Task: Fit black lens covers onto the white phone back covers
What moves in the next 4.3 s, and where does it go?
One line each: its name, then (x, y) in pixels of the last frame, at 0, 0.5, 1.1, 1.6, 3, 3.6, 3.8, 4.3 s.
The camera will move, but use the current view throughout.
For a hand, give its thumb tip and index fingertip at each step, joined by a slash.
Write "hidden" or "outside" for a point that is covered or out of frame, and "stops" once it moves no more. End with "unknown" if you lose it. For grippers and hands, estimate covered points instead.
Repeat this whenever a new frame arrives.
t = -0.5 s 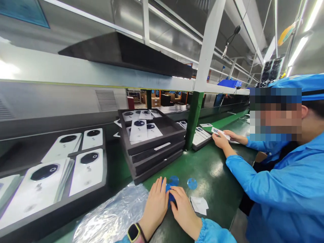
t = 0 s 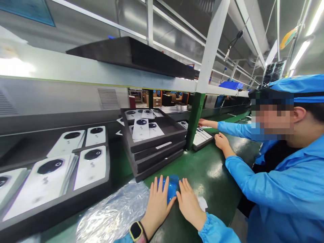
pile of blue protective films: (171, 187) (169, 187) (168, 188) (157, 185) (151, 187) (151, 195) stops
white phone back cover: (141, 128) (141, 128) (141, 128) (139, 130) hidden (163, 156) (171, 196) outside
white phone back cover: (155, 129) (155, 129) (155, 129) hidden hidden (154, 150) (172, 217) outside
left hand: (170, 193)/(168, 178) (165, 190)/(165, 179) (171, 193)/(167, 176) (173, 192)/(171, 176) (173, 192)/(171, 178) (169, 191)/(172, 182) (150, 197)/(172, 192) outside
right hand: (177, 192)/(176, 180) (174, 188)/(168, 178) (166, 146)/(162, 144) (142, 123)/(146, 122) unknown

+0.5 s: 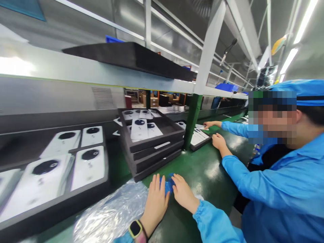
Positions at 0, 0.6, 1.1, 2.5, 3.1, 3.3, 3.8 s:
pile of blue protective films: (168, 185) (168, 186) (157, 184) (151, 186) (152, 192) stops
white phone back cover: (139, 128) (139, 128) (139, 130) hidden (164, 154) (171, 192) outside
white phone back cover: (153, 130) (153, 130) hidden hidden (154, 149) (172, 213) outside
left hand: (165, 189)/(164, 178) (170, 191)/(167, 175) (173, 190)/(171, 174) (172, 190)/(170, 177) (169, 188)/(172, 181) (152, 193)/(172, 189) outside
right hand: (173, 186)/(167, 177) (166, 146)/(162, 143) (142, 122)/(145, 122) unknown

